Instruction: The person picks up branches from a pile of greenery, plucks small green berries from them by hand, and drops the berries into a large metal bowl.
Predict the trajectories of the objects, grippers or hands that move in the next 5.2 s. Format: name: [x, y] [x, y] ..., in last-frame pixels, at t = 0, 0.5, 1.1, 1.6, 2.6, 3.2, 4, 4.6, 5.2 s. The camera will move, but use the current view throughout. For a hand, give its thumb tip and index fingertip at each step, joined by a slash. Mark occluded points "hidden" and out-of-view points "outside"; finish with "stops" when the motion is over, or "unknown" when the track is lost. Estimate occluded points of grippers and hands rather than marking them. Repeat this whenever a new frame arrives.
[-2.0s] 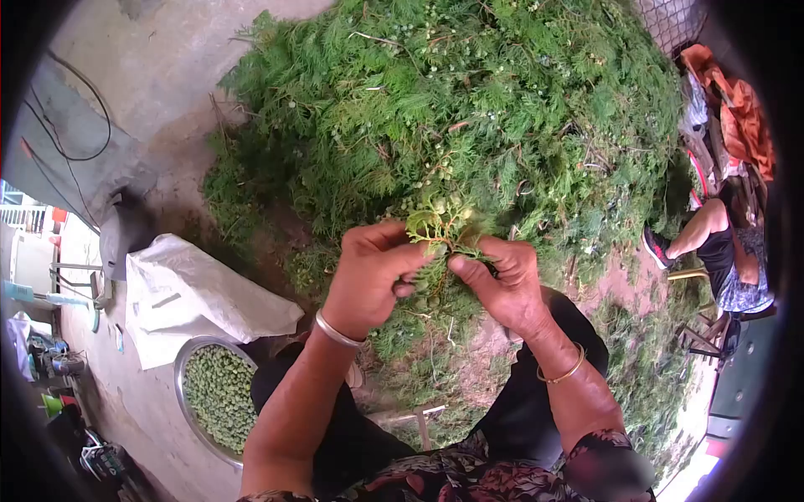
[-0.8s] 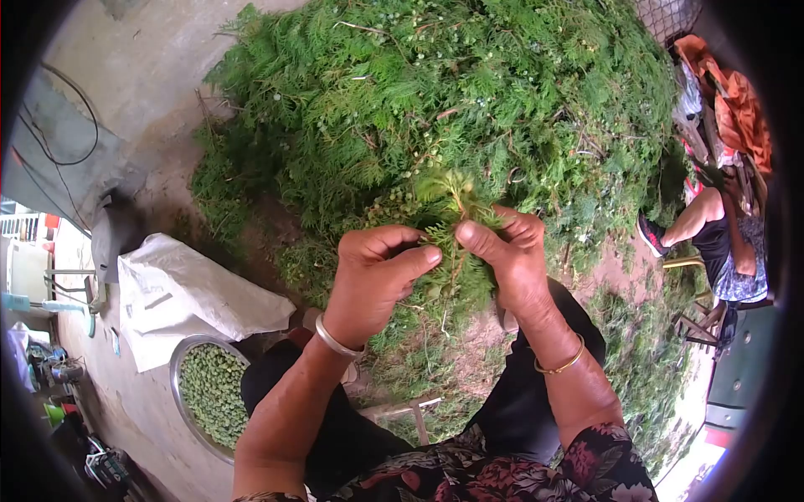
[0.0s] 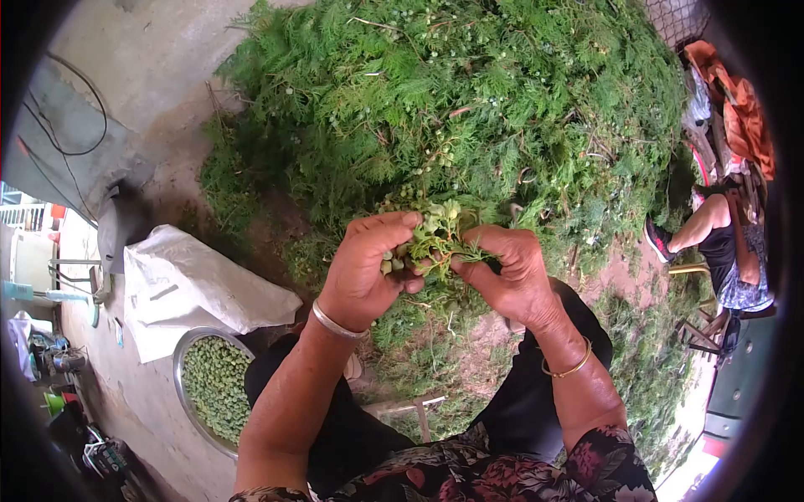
small cypress sprig: [442, 245] [440, 257] [453, 247] [456, 245] [453, 275] [448, 267] [468, 260] [469, 323] [450, 439]
handful of green berries: [392, 264] [396, 266] [405, 274] [364, 239] hidden [399, 276] [369, 232] [165, 364] hidden
left hand: [409, 215]/[426, 228] [422, 225]/[430, 233] [428, 237]/[443, 242] [373, 212]/[379, 211] [445, 260]/[448, 243] [417, 228]/[435, 232] [359, 206]/[383, 204] [143, 346]/[154, 340] [180, 427]/[173, 423]
right hand: [457, 264]/[456, 245] [448, 278]/[451, 264] [458, 250]/[464, 246] [456, 260]/[472, 257] [457, 278]/[466, 277] [452, 272]/[472, 269] [472, 246]/[469, 243] [458, 308]/[456, 308] [451, 416]/[442, 413]

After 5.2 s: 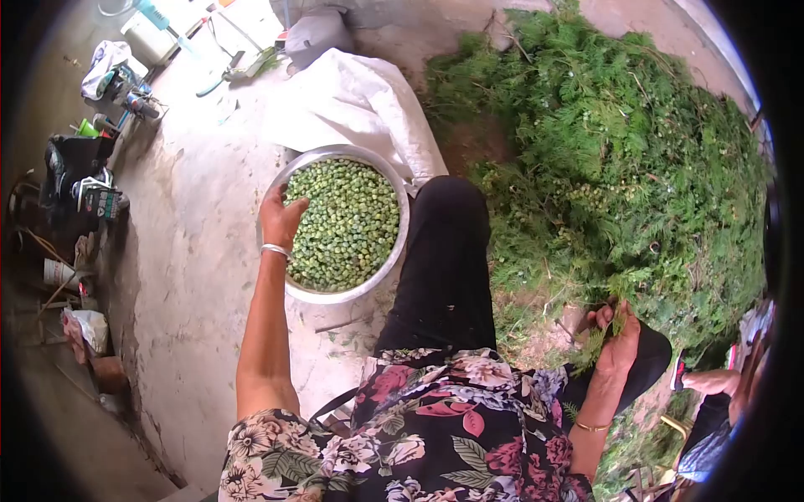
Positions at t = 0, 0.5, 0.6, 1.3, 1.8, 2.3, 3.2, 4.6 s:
small cypress sprig: [603, 329] [586, 306] [587, 312] [592, 328] [589, 331] [586, 330] [616, 343] [645, 372]
left hand: [302, 194]/[289, 187] [556, 326]/[562, 299] [563, 337]/[567, 316] [563, 333]/[562, 317] [564, 334]/[562, 325] [549, 324]/[551, 312] [542, 292]/[544, 295] [450, 225]/[444, 210]
right hand: [625, 302]/[614, 302] [613, 297]/[610, 293] [612, 304]/[609, 300] [592, 333]/[600, 317] [583, 337]/[594, 326] [580, 329]/[596, 333] [621, 337]/[621, 327] [661, 351]/[646, 352]

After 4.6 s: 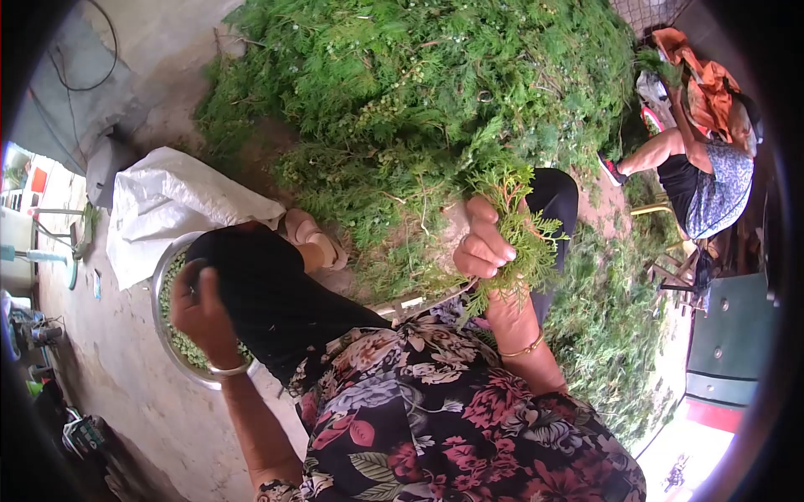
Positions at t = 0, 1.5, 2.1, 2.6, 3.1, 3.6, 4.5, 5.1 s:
large forked cypress branch: hidden hidden [397, 185] [385, 144] [387, 119] [410, 146] [465, 218] [462, 235]
left hand: [207, 272]/[198, 263] [353, 187]/[353, 190] [367, 187]/[368, 190] [402, 165]/[399, 180] [381, 177]/[376, 164] [391, 205]/[392, 200] [421, 282]/[431, 277] [419, 286]/[407, 294]
right hand: [523, 194]/[493, 215] [553, 147]/[556, 137] [469, 153]/[471, 145] [429, 184]/[431, 153] [445, 159]/[441, 182] [377, 324]/[383, 286] [495, 230]/[498, 241] [531, 240]/[532, 239]

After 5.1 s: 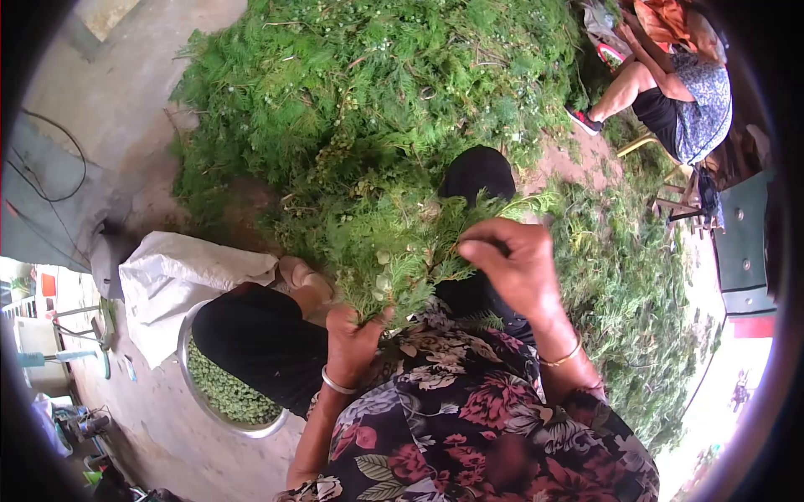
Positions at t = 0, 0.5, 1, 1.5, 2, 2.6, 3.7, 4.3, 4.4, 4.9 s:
large forked cypress branch: [415, 251] [419, 255] [413, 256] [400, 273] [404, 262] [405, 260] [405, 252] [393, 259] [386, 254] [386, 246]
left hand: [385, 311]/[376, 320] [389, 310]/[382, 311] [385, 317]/[380, 317] [394, 319]/[383, 326] [379, 317]/[378, 313] [390, 319]/[391, 312] [379, 317]/[375, 317] [374, 313]/[380, 309] [372, 312]/[373, 313] [368, 301]/[375, 298]
right hand: [466, 245]/[470, 242] [452, 264]/[450, 283] [441, 283]/[437, 270] [456, 271]/[450, 262] [442, 265]/[450, 262] [442, 255]/[453, 267] [410, 272]/[415, 257] [427, 245]/[424, 249] [455, 227]/[447, 231] [384, 294]/[379, 273]

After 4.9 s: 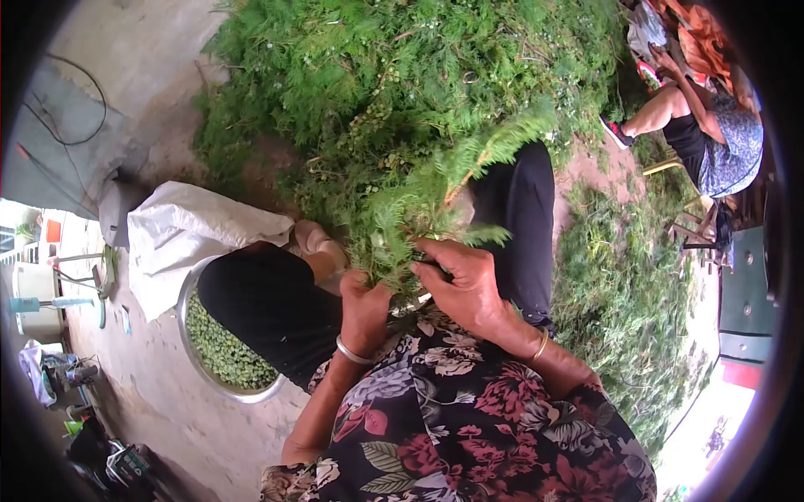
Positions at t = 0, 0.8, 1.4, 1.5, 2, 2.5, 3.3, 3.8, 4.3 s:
large forked cypress branch: [427, 216] [428, 216] [490, 238] [490, 239] [493, 246] [495, 240] [497, 251] [498, 258] [494, 262]
handful of green berries: hidden hidden hidden hidden [559, 298] hidden hidden [538, 305] hidden
left hand: [398, 271]/[406, 270] [428, 269]/[413, 266] [458, 283]/[449, 276] [458, 286]/[450, 278] [459, 288]/[451, 280] [484, 294]/[472, 281] [485, 293]/[467, 290] [474, 284]/[445, 286] [472, 291]/[446, 292]
right hand: [420, 265]/[418, 242] [467, 251]/[468, 260] [503, 276]/[498, 293] [507, 274]/[501, 289] [561, 273]/[547, 276] [511, 272]/[506, 268] [537, 278]/[541, 261] [521, 304]/[526, 292] [596, 267]/[594, 264]

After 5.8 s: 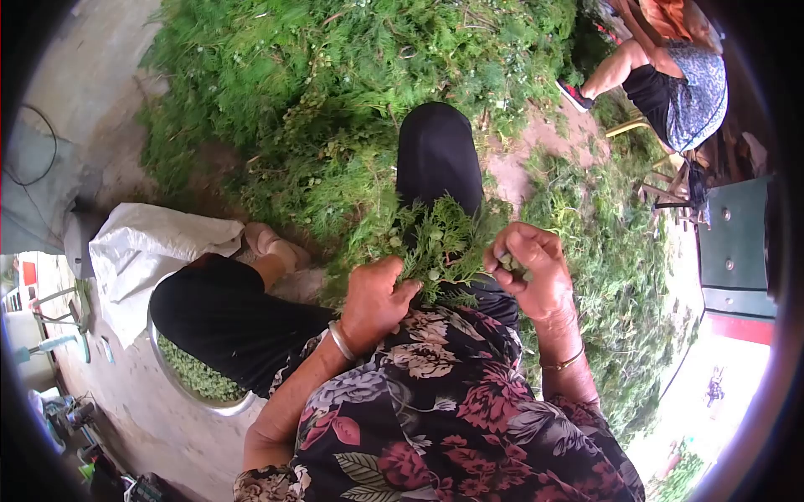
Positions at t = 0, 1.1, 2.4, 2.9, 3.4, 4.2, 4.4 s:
large forked cypress branch: [430, 248] [424, 251] [374, 243] [360, 236] [345, 228] [410, 229] [415, 225]
handful of green berries: [510, 264] [495, 259] [219, 286] hidden hidden hidden hidden
left hand: [415, 280]/[389, 283] [406, 283]/[384, 286] [391, 277]/[378, 270] [340, 258]/[331, 255] [358, 278]/[336, 285] [366, 266]/[358, 267] [370, 258]/[368, 256]
right hand: [508, 240]/[500, 245] [468, 258]/[470, 245] [194, 204]/[181, 254] [63, 316]/[87, 336] [383, 237]/[378, 230] [407, 285]/[396, 278] [419, 287]/[411, 271]

